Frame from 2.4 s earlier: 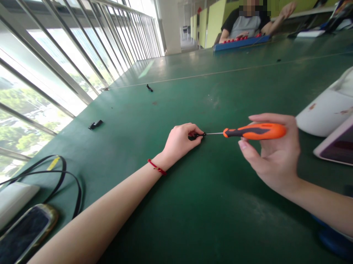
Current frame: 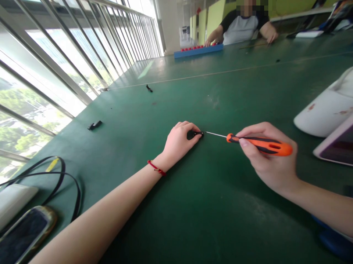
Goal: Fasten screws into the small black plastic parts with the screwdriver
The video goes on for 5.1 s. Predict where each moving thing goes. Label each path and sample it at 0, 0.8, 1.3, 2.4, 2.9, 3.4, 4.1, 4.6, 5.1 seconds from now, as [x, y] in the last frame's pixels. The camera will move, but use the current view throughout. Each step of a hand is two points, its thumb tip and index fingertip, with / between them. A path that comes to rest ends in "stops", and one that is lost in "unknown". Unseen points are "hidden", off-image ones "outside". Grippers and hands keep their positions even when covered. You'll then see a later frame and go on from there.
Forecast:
orange and black screwdriver: [253, 143] [251, 144] [252, 148] [255, 148] [254, 147] [248, 124] [218, 100] [223, 99] [225, 98]
right hand: [238, 141]/[238, 140] [238, 142]/[239, 145] [235, 144]/[237, 138] [240, 143]/[246, 129] [239, 142]/[241, 135] [226, 125]/[243, 127] [211, 90]/[213, 93] [211, 86]/[221, 93] [216, 103]/[219, 88]

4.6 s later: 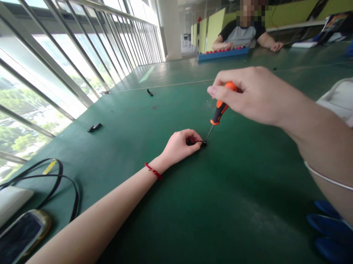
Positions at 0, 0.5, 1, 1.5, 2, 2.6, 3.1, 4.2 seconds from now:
right hand: [210, 95]/[219, 101] [214, 111]/[217, 96] [210, 101]/[220, 104] [213, 107]/[217, 98] [212, 98]/[219, 105] [212, 99]/[220, 105] [214, 107]/[214, 94] [215, 102]/[217, 102]

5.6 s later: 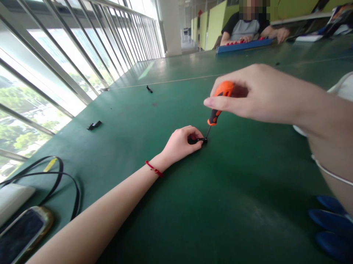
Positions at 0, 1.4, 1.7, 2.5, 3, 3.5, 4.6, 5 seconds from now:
orange and black screwdriver: [218, 106] [227, 106] [226, 107] [213, 130] [212, 134] [213, 134] [220, 134] [241, 153]
left hand: [200, 143]/[203, 141] [200, 140]/[203, 139] [201, 139]/[203, 139] [202, 138]/[203, 138] [203, 141]/[204, 139] [205, 141]/[204, 141] [199, 137]/[197, 136] [199, 138]/[198, 137]
right hand: [208, 105]/[217, 105] [221, 101]/[223, 110] [218, 103]/[221, 111] [208, 142]/[206, 134] [209, 142]/[206, 140] [210, 142]/[207, 139] [214, 142]/[212, 137] [224, 153]/[226, 152]

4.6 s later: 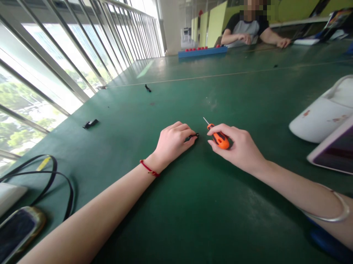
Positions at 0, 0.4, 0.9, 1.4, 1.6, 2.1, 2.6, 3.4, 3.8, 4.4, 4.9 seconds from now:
orange and black screwdriver: [217, 135] [237, 155] [240, 155] [235, 150] [237, 152] [237, 150] [236, 135] [239, 134] [237, 151] [242, 141] [217, 137]
right hand: [211, 143]/[209, 138] [220, 155]/[222, 153] [223, 153]/[226, 155] [222, 150]/[224, 151] [220, 150]/[223, 149] [224, 146]/[226, 140] [223, 146]/[238, 123] [226, 142]/[237, 124] [220, 148]/[219, 143] [226, 139]/[222, 138] [209, 146]/[207, 138]

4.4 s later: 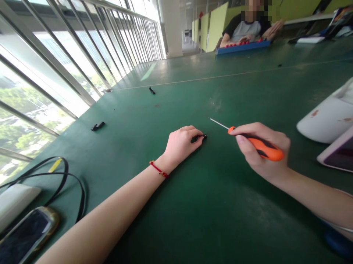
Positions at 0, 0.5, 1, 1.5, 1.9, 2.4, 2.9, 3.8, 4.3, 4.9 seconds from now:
orange and black screwdriver: [251, 142] [225, 138] [224, 142] [223, 141] [225, 138] [223, 137] [224, 137] [223, 138] [237, 129] [257, 146]
small black plastic part: [199, 138] [201, 137] [206, 145] [205, 144] [200, 141] [129, 130] [112, 139] [118, 137] [209, 137] [204, 136]
left hand: [201, 138]/[203, 138] [205, 138]/[206, 138] [210, 146]/[210, 145] [209, 145]/[208, 145] [204, 143]/[204, 144] [137, 131]/[135, 133] [107, 137]/[104, 138] [126, 139]/[121, 138] [213, 139]/[212, 140] [207, 136]/[208, 136]
right hand: [234, 139]/[230, 139] [216, 146]/[214, 139] [216, 148]/[215, 145] [217, 148]/[214, 144] [219, 144]/[215, 140] [219, 146]/[214, 142] [219, 146]/[214, 142] [217, 146]/[214, 142] [229, 132]/[227, 125] [239, 140]/[243, 146]

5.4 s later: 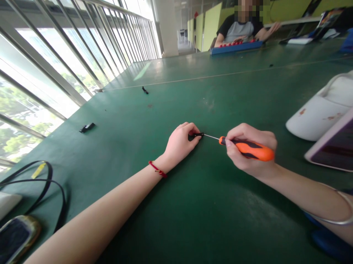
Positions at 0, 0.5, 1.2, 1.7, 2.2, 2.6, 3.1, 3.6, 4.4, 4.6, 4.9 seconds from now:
orange and black screwdriver: [243, 147] [239, 131] [240, 147] [241, 143] [239, 145] [240, 145] [240, 147] [240, 146] [241, 144] [241, 140] [241, 143]
right hand: [227, 143]/[229, 147] [224, 140]/[236, 126] [219, 143]/[226, 134] [219, 138]/[224, 130] [218, 141]/[224, 136] [224, 141]/[226, 140] [224, 141]/[227, 145] [224, 140]/[226, 145] [221, 138]/[230, 127] [224, 135]/[229, 131] [220, 140]/[226, 127]

